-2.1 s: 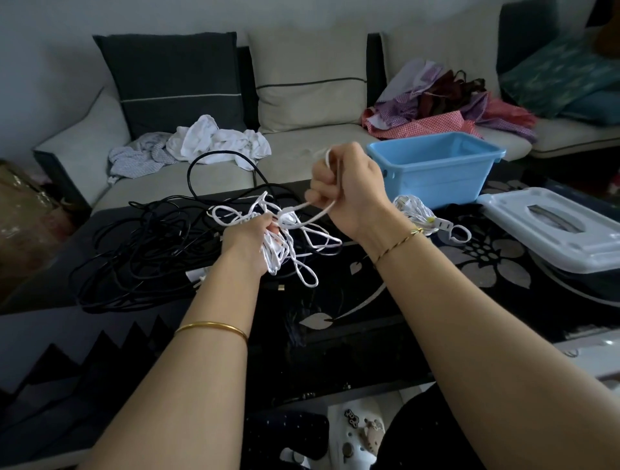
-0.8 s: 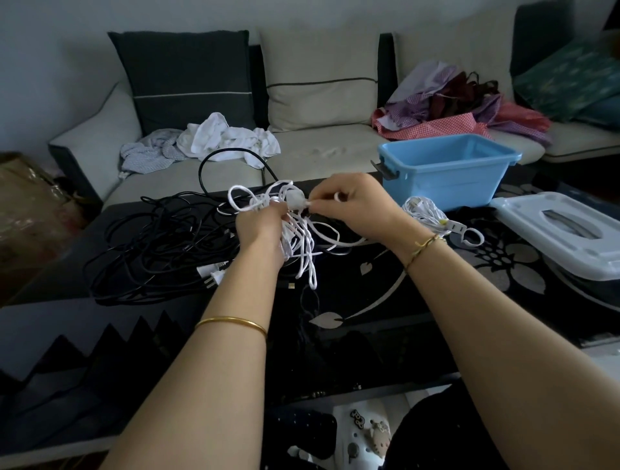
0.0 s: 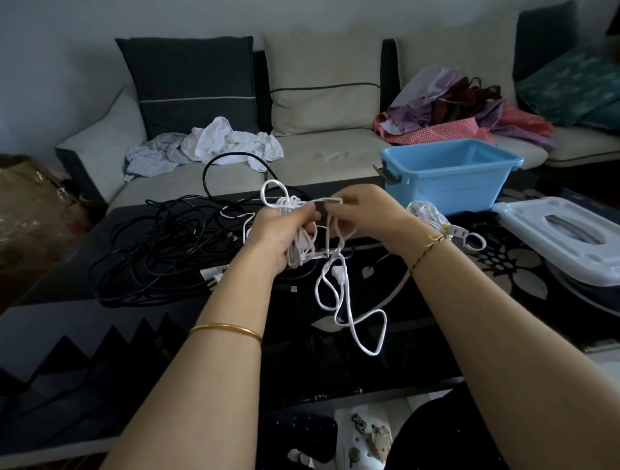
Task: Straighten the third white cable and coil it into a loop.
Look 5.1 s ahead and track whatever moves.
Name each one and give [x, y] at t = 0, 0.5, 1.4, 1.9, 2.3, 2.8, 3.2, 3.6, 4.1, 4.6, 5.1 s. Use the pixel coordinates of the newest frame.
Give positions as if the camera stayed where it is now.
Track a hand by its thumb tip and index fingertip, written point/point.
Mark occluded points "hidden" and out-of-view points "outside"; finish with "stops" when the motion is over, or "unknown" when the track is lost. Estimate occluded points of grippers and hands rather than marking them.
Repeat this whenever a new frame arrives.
white power cable: [302, 237] [291, 239] [308, 228] [265, 197] [287, 206] [316, 217] [284, 215] [258, 207] [294, 238] [286, 242] [296, 262]
left hand: [313, 208]/[314, 211] [302, 211]/[303, 222] [324, 191]/[320, 200] [251, 165]/[255, 165] [293, 196]/[296, 203] [346, 240]/[321, 223] [282, 207]/[278, 210] [257, 199]/[259, 198] [294, 222]/[292, 229] [287, 225]/[282, 224] [329, 237]/[326, 259]
right hand: [327, 205]/[329, 216] [352, 225]/[336, 217] [350, 197]/[337, 200] [317, 258]/[311, 263] [324, 215]/[314, 205] [343, 196]/[335, 198] [347, 208]/[340, 213] [382, 273]/[387, 272] [300, 233]/[307, 241] [289, 234]/[298, 241] [341, 226]/[343, 224]

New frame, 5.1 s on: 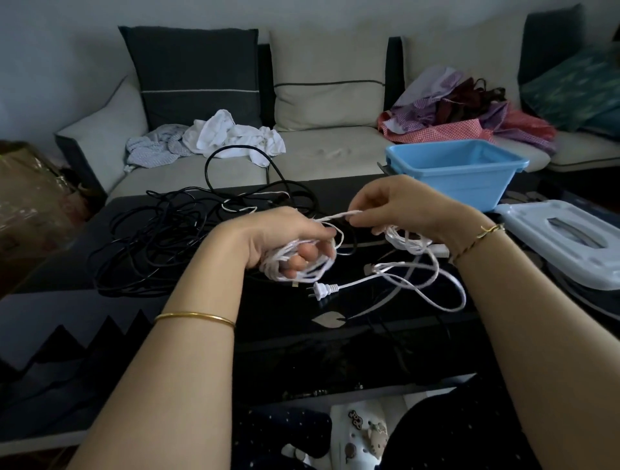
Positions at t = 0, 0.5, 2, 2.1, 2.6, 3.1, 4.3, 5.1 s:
white power cable: [300, 257] [292, 208] [330, 217] [319, 225] [272, 196] [294, 205] [296, 208] [285, 190]
left hand: [335, 232]/[330, 254] [293, 169]/[313, 181] [354, 212]/[343, 223] [342, 197]/[342, 213] [249, 166]/[249, 183] [303, 193]/[298, 191] [298, 210]/[294, 220] [269, 150]/[285, 158]
right hand: [347, 221]/[348, 219] [367, 197]/[367, 212] [351, 190]/[349, 190] [371, 183]/[365, 183] [367, 260]/[352, 261] [347, 223]/[336, 230] [333, 233]/[315, 231] [324, 232]/[316, 249]

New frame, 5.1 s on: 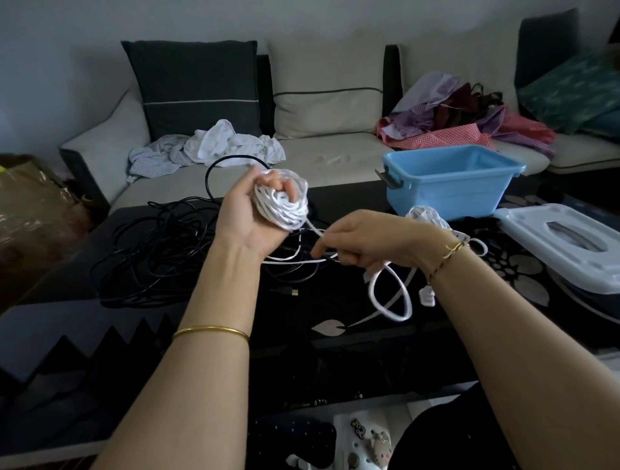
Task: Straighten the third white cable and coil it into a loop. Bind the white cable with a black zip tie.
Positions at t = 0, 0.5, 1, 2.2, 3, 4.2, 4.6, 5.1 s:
white power cable: [282, 201] [316, 231] [326, 232] [341, 245] [386, 249] [393, 246] [423, 240] [418, 238]
left hand: [266, 161]/[281, 170] [336, 208]/[324, 233] [335, 191]/[341, 211] [328, 170]/[358, 221] [400, 245]/[409, 239] [395, 213]/[397, 225] [421, 213]/[421, 223] [418, 209]/[413, 220]
right hand: [321, 241]/[314, 258] [340, 224]/[338, 224] [349, 204]/[338, 213] [324, 209]/[333, 209] [385, 203]/[387, 216] [407, 207]/[402, 221] [511, 249]/[505, 234] [512, 242]/[510, 250]

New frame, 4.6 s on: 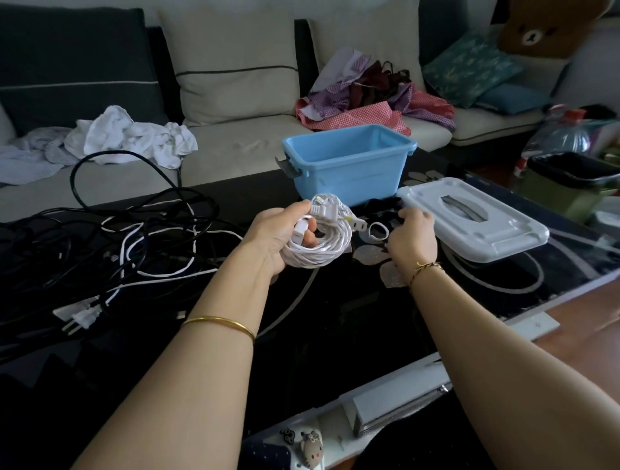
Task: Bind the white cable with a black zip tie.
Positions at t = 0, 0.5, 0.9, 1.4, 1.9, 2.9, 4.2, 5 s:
white power cable: [316, 235] [312, 233] [272, 228] [159, 252] [114, 260] [163, 234] [139, 246] [177, 245]
black cable tie: hidden [406, 205] [336, 211] [215, 228] [105, 247] [177, 232] [135, 193] [164, 170]
left hand: [311, 205]/[311, 217] [307, 201]/[304, 214] [257, 194]/[264, 215] [140, 218]/[148, 238] [84, 230]/[95, 249] [154, 208]/[153, 219] [132, 195]/[132, 194] [160, 203]/[163, 201]
right hand: [406, 230]/[402, 215] [409, 222]/[409, 230] [339, 191]/[347, 208] [186, 187]/[193, 201] [140, 245]/[115, 254] [172, 236]/[170, 232] [142, 231]/[132, 219] [157, 187]/[152, 177]

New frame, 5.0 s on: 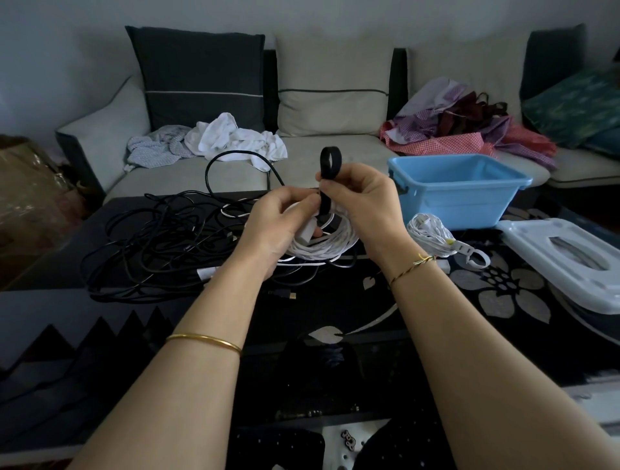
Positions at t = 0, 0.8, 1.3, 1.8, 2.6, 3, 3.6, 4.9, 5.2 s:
white power cable: [323, 235] [321, 239] [328, 241] [321, 246] [321, 250] [330, 244] [327, 235] [318, 225] [334, 238]
black cable tie: [329, 172] [307, 183] [321, 181] [320, 187] [318, 211] [326, 213] [313, 204] [303, 195] [321, 198]
left hand: [315, 199]/[320, 197] [334, 209]/[315, 209] [335, 217]/[322, 209] [327, 224]/[311, 184] [328, 228]/[317, 179] [334, 222]/[323, 198] [324, 207]/[312, 202] [313, 194]/[299, 191] [321, 201]/[322, 210]
right hand: [320, 185]/[319, 177] [306, 199]/[301, 190] [316, 193]/[313, 187] [312, 204]/[309, 197] [306, 216]/[305, 221] [316, 211]/[331, 205] [346, 172]/[344, 185] [313, 199]/[319, 222] [324, 185]/[321, 209]

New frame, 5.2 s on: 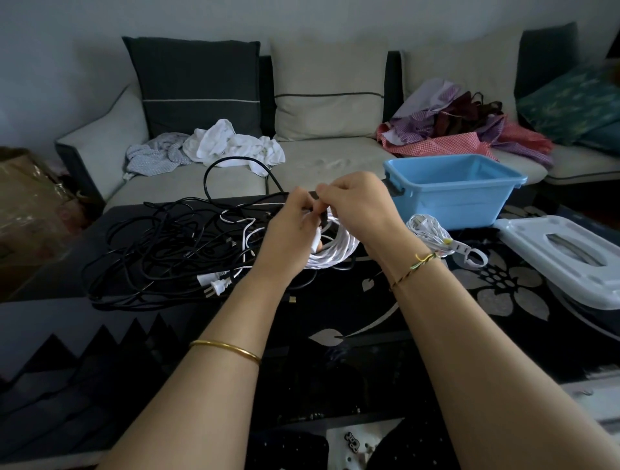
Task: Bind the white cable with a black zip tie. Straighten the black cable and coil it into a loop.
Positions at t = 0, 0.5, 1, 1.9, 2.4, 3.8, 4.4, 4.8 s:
white power cable: [331, 241] [351, 252] [351, 249] [354, 264] [462, 276] [386, 263] [386, 263] hidden
black cable tie: [318, 203] [337, 217] [339, 214] [343, 235] [404, 249] [406, 265] hidden hidden
thick black cable: [232, 224] [232, 224] [232, 224] [232, 224] [232, 224] [232, 224] [273, 214] [270, 198]
left hand: [317, 205]/[319, 214] [329, 223]/[342, 222] [344, 221]/[339, 198] [350, 244]/[329, 189] [404, 260]/[405, 271] [238, 261]/[239, 257] [221, 266]/[219, 266] [146, 184]/[156, 151]
right hand: [320, 190]/[317, 213] [331, 187]/[332, 213] [332, 178]/[331, 206] [336, 216]/[352, 237] [436, 219]/[428, 233] [302, 242]/[298, 254] [311, 165]/[302, 150] [334, 121]/[325, 107]

